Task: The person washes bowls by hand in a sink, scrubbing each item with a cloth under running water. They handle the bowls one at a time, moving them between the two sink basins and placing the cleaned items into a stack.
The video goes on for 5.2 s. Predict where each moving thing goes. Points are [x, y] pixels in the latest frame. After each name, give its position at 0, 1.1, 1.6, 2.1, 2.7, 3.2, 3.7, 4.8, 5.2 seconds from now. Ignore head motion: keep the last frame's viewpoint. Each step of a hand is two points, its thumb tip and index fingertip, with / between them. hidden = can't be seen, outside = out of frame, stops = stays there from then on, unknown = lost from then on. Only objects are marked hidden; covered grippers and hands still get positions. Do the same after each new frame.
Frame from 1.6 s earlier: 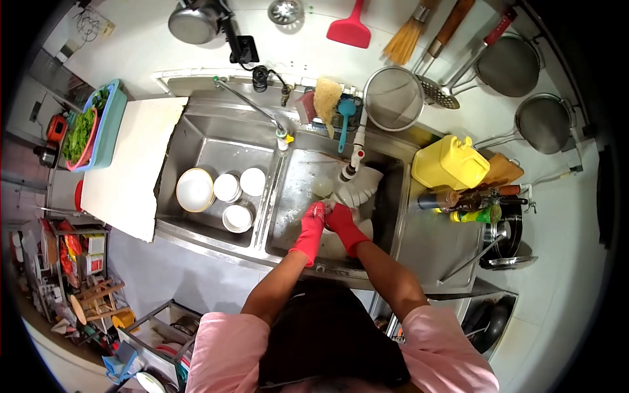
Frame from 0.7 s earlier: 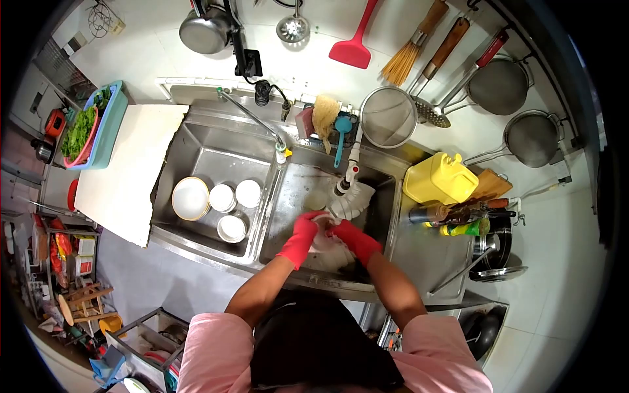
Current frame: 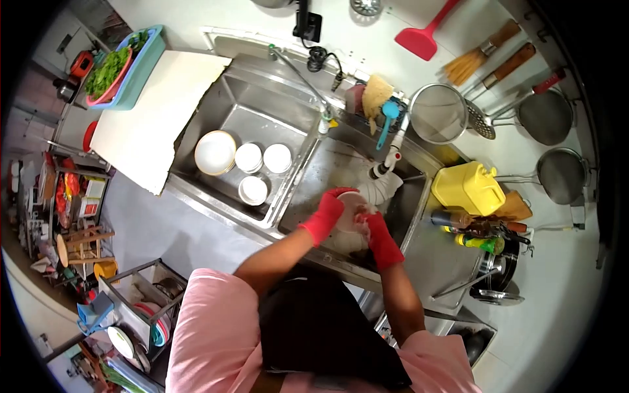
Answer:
pink dishcloth: [363, 218] [356, 207] [363, 215] [346, 206] [376, 228] [393, 231] [398, 245] [361, 202] [360, 202]
small white bowl: [350, 210] [351, 196] [349, 203] [307, 174] [277, 157] stops
left hand: [343, 206]/[350, 191] [338, 200]/[337, 183] [334, 198]/[341, 181] [286, 168]/[283, 160] [270, 167]/[269, 164] [345, 207]/[342, 199] [345, 233]/[341, 216] [358, 196]/[358, 197] [357, 195]/[357, 198]
right hand: [358, 212]/[357, 209] [355, 206]/[353, 198] [359, 201]/[354, 199] [348, 212]/[349, 200] [377, 223]/[375, 219] [402, 224]/[394, 224] [403, 242]/[401, 238] [357, 197]/[359, 205] [355, 207]/[360, 208]

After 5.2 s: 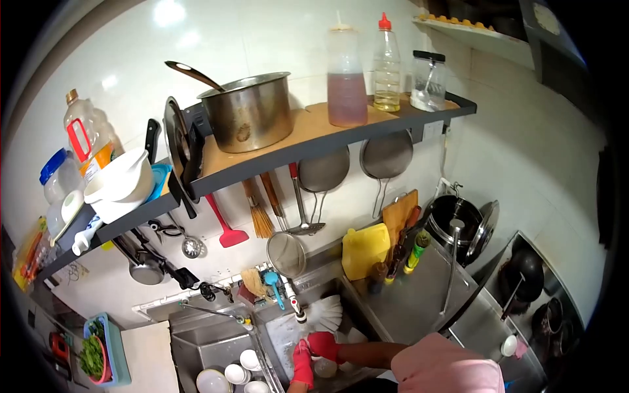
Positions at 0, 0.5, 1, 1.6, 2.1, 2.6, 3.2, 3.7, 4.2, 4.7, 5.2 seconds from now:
pink dishcloth: [306, 342] [308, 344] [301, 340] [312, 340] [310, 340] [317, 339] [307, 340] [304, 345] [325, 346] [346, 338] [347, 338]
small white bowl: [303, 349] [310, 353] [311, 353] [299, 338] [306, 346] [301, 340] [298, 351] [257, 357] [255, 387] stops
left hand: [302, 340]/[305, 341] [301, 347]/[304, 349] [301, 338]/[306, 337] [299, 335]/[293, 327] [301, 336]/[299, 326] [295, 343]/[288, 336] [301, 342]/[303, 337] [248, 360]/[244, 362] [243, 385]/[233, 385] [310, 358]/[310, 358] [304, 355]/[300, 353]
right hand: [306, 347]/[311, 344] [304, 343]/[311, 334] [307, 345]/[307, 338] [310, 343]/[311, 328] [310, 345]/[309, 333] [310, 345]/[308, 337] [301, 338]/[297, 336] [306, 342]/[301, 343] [320, 349]/[319, 342] [340, 340]/[339, 336] [344, 341]/[343, 336]

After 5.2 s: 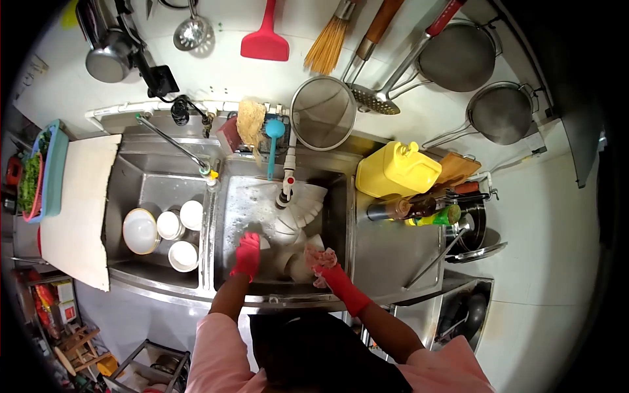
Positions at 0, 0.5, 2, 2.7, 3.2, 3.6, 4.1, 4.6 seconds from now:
pink dishcloth: [320, 262] [266, 248] [273, 250] [280, 244] [280, 245] [262, 236] [257, 258] [273, 260]
small white bowl: [259, 243] [263, 251] [266, 248] [262, 245] [256, 236] [263, 253] [235, 239] [186, 216]
left hand: [255, 243]/[253, 237] [259, 239]/[257, 238] [258, 242]/[259, 232] [251, 245]/[254, 227] [247, 234]/[241, 226] [260, 250]/[269, 246] [226, 233]/[218, 234] [186, 226]/[184, 226]
right hand: [316, 266]/[316, 256] [265, 259]/[265, 247] [268, 248]/[272, 228] [269, 250]/[276, 227] [264, 250]/[264, 239] [270, 225]/[252, 231] [259, 241]/[245, 239] [271, 246]/[264, 244]

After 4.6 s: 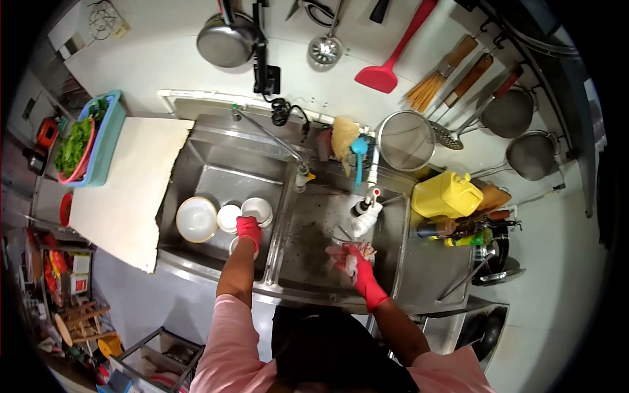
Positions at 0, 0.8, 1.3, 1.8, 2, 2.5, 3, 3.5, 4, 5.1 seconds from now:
pink dishcloth: [349, 258] [395, 261] [389, 253] [343, 246] [346, 248] [338, 253] [347, 245] [352, 255] stops
small white bowl: hidden hidden [319, 237] [332, 257] [338, 255] [332, 257] [343, 255] [347, 248] [344, 244] [266, 218]
left hand: [254, 221]/[251, 221] [349, 258]/[338, 255] [318, 237]/[315, 231] [328, 244]/[325, 242] [338, 244]/[333, 240] [330, 240]/[328, 242] [341, 242]/[347, 233] [339, 245]/[345, 232] [338, 242]/[340, 227] [254, 216]/[250, 210]
right hand: [351, 245]/[341, 244] [393, 254]/[388, 253] [387, 254]/[380, 251] [339, 259]/[344, 248] [342, 253]/[347, 243] [339, 259]/[342, 256] [345, 245]/[347, 238] [346, 253]/[345, 243] [348, 247]/[347, 243] [353, 247]/[349, 243]

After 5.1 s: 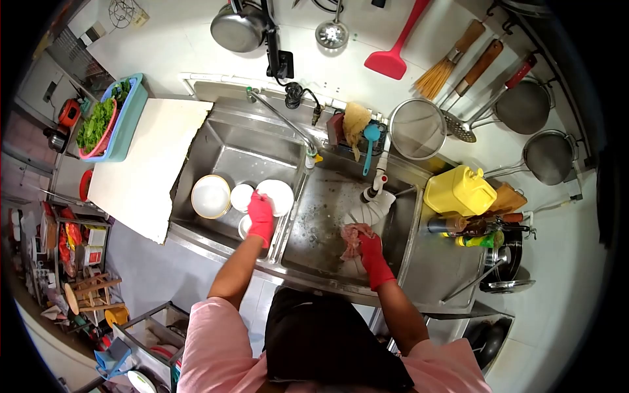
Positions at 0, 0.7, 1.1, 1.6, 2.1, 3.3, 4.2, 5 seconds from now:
pink dishcloth: [354, 240] [351, 249] [359, 246] [390, 252] [390, 259] [338, 236] [347, 231] [359, 232]
small white bowl: [274, 197] [268, 164] [274, 171] stops
left hand: [263, 195]/[259, 189] [262, 162]/[260, 163] [268, 160]/[268, 156] [349, 255]/[347, 251] [346, 238]/[341, 224] [337, 214]/[337, 221] [335, 224]/[336, 211] [334, 227]/[331, 225]
right hand: [357, 233]/[354, 229] [356, 242]/[356, 240] [363, 240]/[362, 237] [392, 247]/[391, 243] [392, 255]/[388, 251] [338, 239]/[339, 237] [339, 240]/[344, 234] [360, 228]/[359, 218]

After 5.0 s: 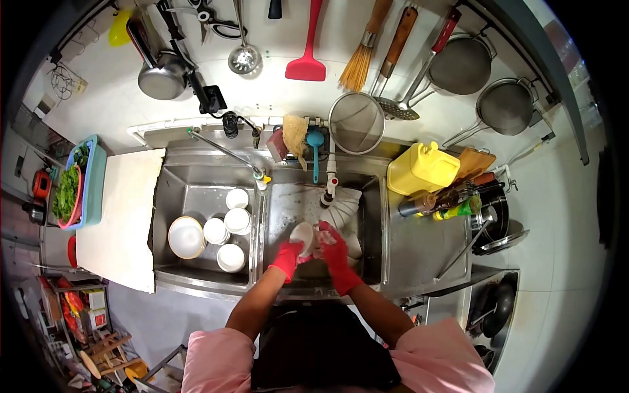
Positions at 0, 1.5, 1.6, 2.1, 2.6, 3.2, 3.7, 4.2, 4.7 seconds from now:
pink dishcloth: [324, 239] [300, 229] [299, 228] [302, 234] [329, 249] [367, 248] [370, 251] [332, 228] [320, 234]
small white bowl: [302, 239] [286, 243] [283, 241] [229, 201] [236, 195] stops
left hand: [302, 238]/[300, 237] [303, 245]/[303, 229] [300, 247]/[302, 232] [226, 206]/[221, 203] [231, 201]/[228, 201] [332, 260]/[329, 260] [325, 248]/[314, 238] [311, 233]/[311, 232] [312, 233]/[314, 237]
right hand: [324, 235]/[320, 225] [303, 224]/[300, 225] [299, 227]/[298, 226] [304, 227]/[299, 227] [337, 236]/[332, 239] [369, 239]/[370, 237] [374, 246]/[375, 244] [324, 238]/[325, 231] [316, 242]/[319, 242]

